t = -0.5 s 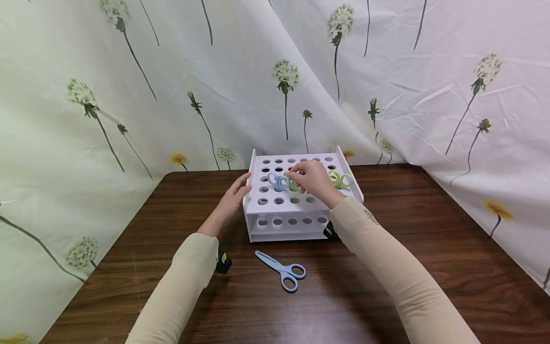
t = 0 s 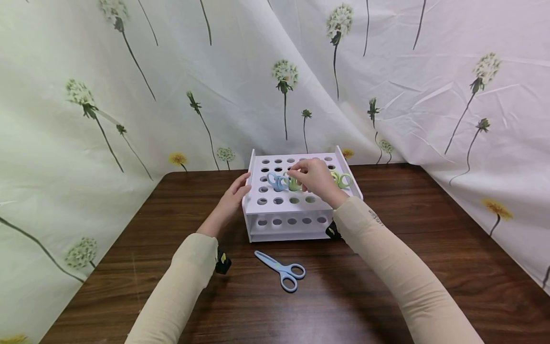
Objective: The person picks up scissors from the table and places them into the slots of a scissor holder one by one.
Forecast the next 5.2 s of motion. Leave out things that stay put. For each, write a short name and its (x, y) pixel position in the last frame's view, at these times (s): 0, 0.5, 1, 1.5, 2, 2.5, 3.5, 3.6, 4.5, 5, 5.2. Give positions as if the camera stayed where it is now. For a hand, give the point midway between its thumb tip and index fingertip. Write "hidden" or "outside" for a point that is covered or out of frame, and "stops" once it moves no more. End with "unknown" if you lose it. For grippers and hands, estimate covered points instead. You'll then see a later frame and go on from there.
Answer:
right hand: (277, 174) (278, 173) (277, 174) (278, 176) (281, 179) (283, 183) (286, 193) (286, 195) (285, 207) (284, 212) (284, 214)

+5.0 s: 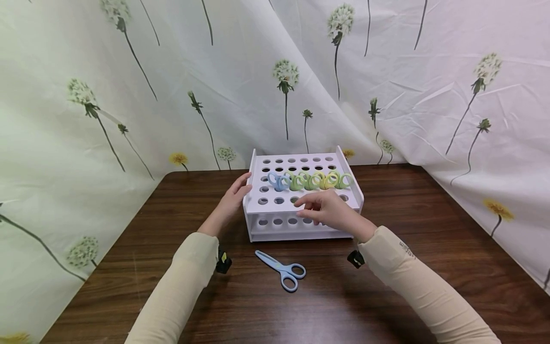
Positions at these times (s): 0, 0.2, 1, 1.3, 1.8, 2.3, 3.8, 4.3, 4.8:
right hand: (285, 211) (285, 214) (286, 224) (286, 229) (286, 239) (286, 248) (289, 262) (290, 269) (291, 274)

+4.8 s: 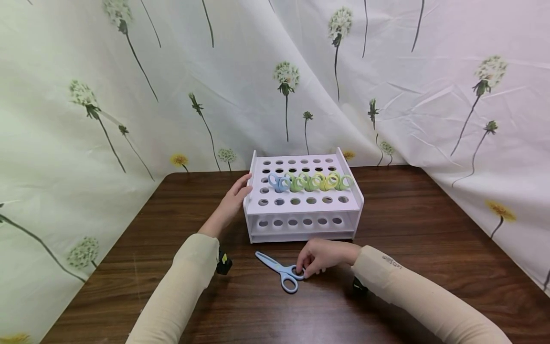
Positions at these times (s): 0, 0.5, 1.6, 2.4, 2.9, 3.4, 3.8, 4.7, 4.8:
light blue scissors: (283, 270) (283, 271) (281, 260) (282, 251) (284, 237) (283, 228) (282, 223) (281, 211) (280, 209)
right hand: (291, 275) (295, 278) (289, 263) (286, 249) (287, 233) (286, 223) (286, 217) (285, 202) (285, 200)

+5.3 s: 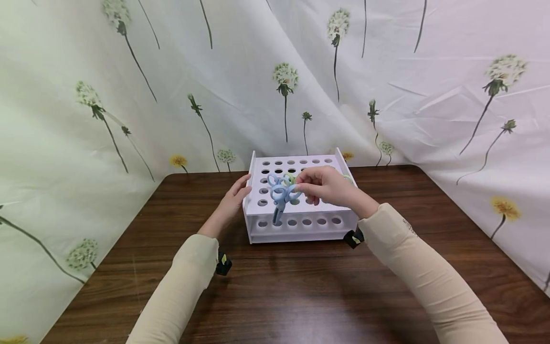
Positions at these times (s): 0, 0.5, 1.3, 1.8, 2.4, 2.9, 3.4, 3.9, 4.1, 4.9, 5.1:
light blue scissors: (283, 200) (283, 191) (281, 174) (278, 170) (277, 166) (276, 168) (273, 168) (271, 170) (269, 172) (267, 176) (266, 177)
right hand: (287, 190) (288, 178) (285, 164) (281, 160) (280, 157) (278, 159) (274, 159) (271, 160) (270, 162) (265, 166) (264, 168)

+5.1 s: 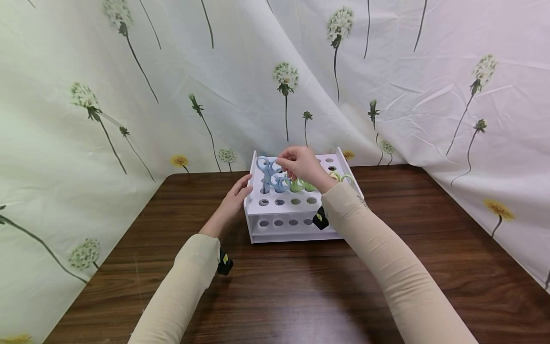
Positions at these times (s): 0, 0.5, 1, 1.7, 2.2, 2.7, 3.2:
light blue scissors: (267, 173) (266, 177) (265, 181) (265, 183) (265, 184) (265, 183) hidden
right hand: (266, 164) (262, 170) (261, 175) (261, 178) stops

